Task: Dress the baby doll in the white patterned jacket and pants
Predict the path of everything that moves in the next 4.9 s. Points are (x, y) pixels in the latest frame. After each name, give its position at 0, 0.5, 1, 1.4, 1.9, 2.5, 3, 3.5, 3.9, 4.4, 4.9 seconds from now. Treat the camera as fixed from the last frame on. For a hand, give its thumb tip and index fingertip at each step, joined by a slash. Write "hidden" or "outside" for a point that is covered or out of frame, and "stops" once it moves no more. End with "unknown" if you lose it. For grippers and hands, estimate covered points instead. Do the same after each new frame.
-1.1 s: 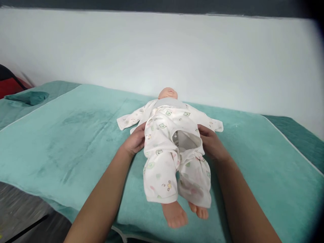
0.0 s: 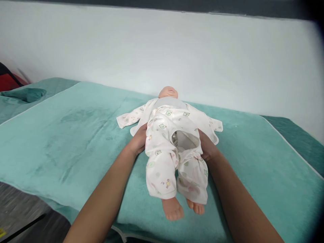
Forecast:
white patterned pants: (173, 148) (170, 146) (169, 145) (170, 145) (167, 145) (166, 151) (167, 145) (167, 146) (167, 145) stops
right hand: (188, 129)/(182, 126) (184, 130)/(184, 126) (183, 132)/(185, 129) (182, 129)/(189, 128) (183, 127)/(185, 124) (181, 120)/(182, 120) (178, 106)/(182, 108) (177, 105)/(179, 108) (178, 102)/(181, 104) (180, 107)/(177, 105) (182, 121)/(182, 123)

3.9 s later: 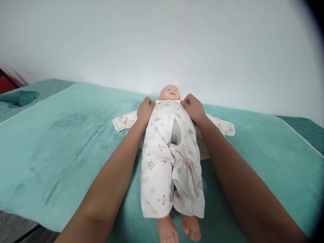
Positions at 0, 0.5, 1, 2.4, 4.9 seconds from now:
left hand: (153, 102)/(152, 105) (155, 106)/(160, 104) (151, 121)/(154, 115) unknown
right hand: (183, 103)/(186, 105) (186, 109)/(181, 106) (188, 125)/(188, 127) (189, 126)/(184, 120) (190, 122)/(188, 120)

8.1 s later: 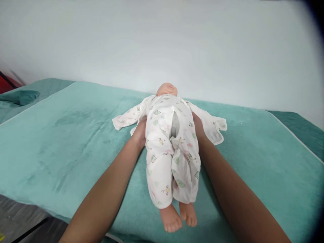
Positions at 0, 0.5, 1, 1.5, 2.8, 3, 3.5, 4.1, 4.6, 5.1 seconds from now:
white patterned pants: (171, 143) (168, 144) (168, 154) (168, 154) (167, 158) (168, 151) (170, 156) (170, 158) (170, 158) (173, 157)
left hand: (157, 117)/(158, 114) (150, 119)/(152, 116) (148, 210)/(151, 189) (160, 216)/(162, 203) (155, 228)/(147, 209) (160, 229)/(166, 215) (184, 223)/(188, 219) (182, 222)/(182, 225) (181, 222)/(181, 225) (191, 223)/(196, 212)
right hand: (184, 116)/(181, 115) (187, 123)/(187, 117) (181, 222)/(175, 213) (169, 204)/(165, 205) (189, 207)/(189, 195) (189, 196)/(187, 190) (202, 219)/(199, 222) (197, 224)/(193, 222) (200, 227)/(197, 227) (203, 228)/(203, 228)

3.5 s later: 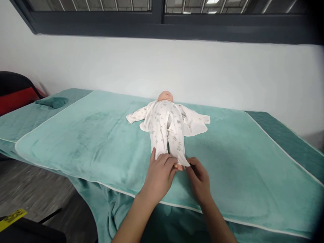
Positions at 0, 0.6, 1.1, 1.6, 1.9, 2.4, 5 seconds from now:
left hand: (176, 167)/(179, 165) (175, 166)/(175, 169) (174, 167)/(175, 169) (180, 168)/(183, 161) (177, 164)/(180, 162) (171, 164)/(175, 159) (153, 133)/(155, 132)
right hand: (187, 165)/(185, 167) (184, 168)/(181, 165) (186, 169)/(183, 168) (187, 169)/(187, 168) (186, 167)/(187, 164) (179, 166)/(178, 163) (174, 134)/(171, 127)

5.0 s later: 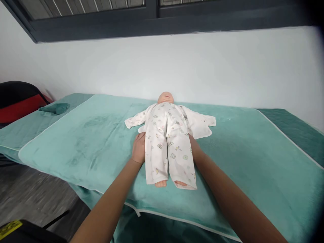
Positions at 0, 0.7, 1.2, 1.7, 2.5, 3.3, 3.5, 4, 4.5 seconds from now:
white patterned pants: (168, 144) (167, 145) (166, 164) stops
white patterned jacket: (196, 123) (196, 123) (196, 123) (191, 126) (173, 122) (157, 117) (158, 123) (162, 124) (164, 126)
left hand: (152, 139)/(154, 138) (149, 142)/(150, 146) (141, 140)/(146, 140) (143, 134)/(140, 132) (139, 137)/(141, 133) (160, 135)/(161, 139) (164, 143)/(165, 146) (151, 141)/(154, 136) (158, 108)/(159, 108)
right hand: (174, 139)/(171, 131) (181, 148)/(176, 146) (187, 142)/(186, 147) (197, 125)/(198, 125) (179, 143)/(184, 148) (163, 113)/(157, 105) (158, 118)/(151, 117) (171, 112)/(169, 110) (169, 107)/(171, 108)

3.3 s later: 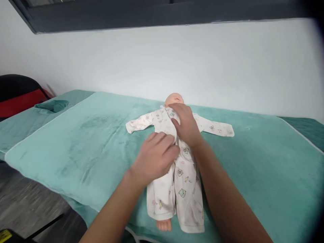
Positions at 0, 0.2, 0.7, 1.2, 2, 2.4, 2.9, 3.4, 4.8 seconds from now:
white patterned jacket: (167, 124) (169, 133) (171, 132) (173, 133) (175, 134) (175, 137) (174, 137) (174, 137) (175, 133)
left hand: (170, 148)/(172, 153) (175, 158)/(176, 161) (157, 153)/(161, 147) (166, 111)/(168, 111) (175, 108)/(175, 105) (175, 107)/(172, 104) (170, 111)/(175, 108) (174, 109)/(176, 110) (177, 114)/(177, 116)
right hand: (173, 119)/(167, 109) (167, 124)/(158, 123) (183, 117)/(180, 115) (179, 111)/(182, 112) (178, 107)/(176, 107) (176, 111)/(173, 108) (175, 117)/(181, 118) (176, 121)/(179, 120) (180, 118)/(179, 118)

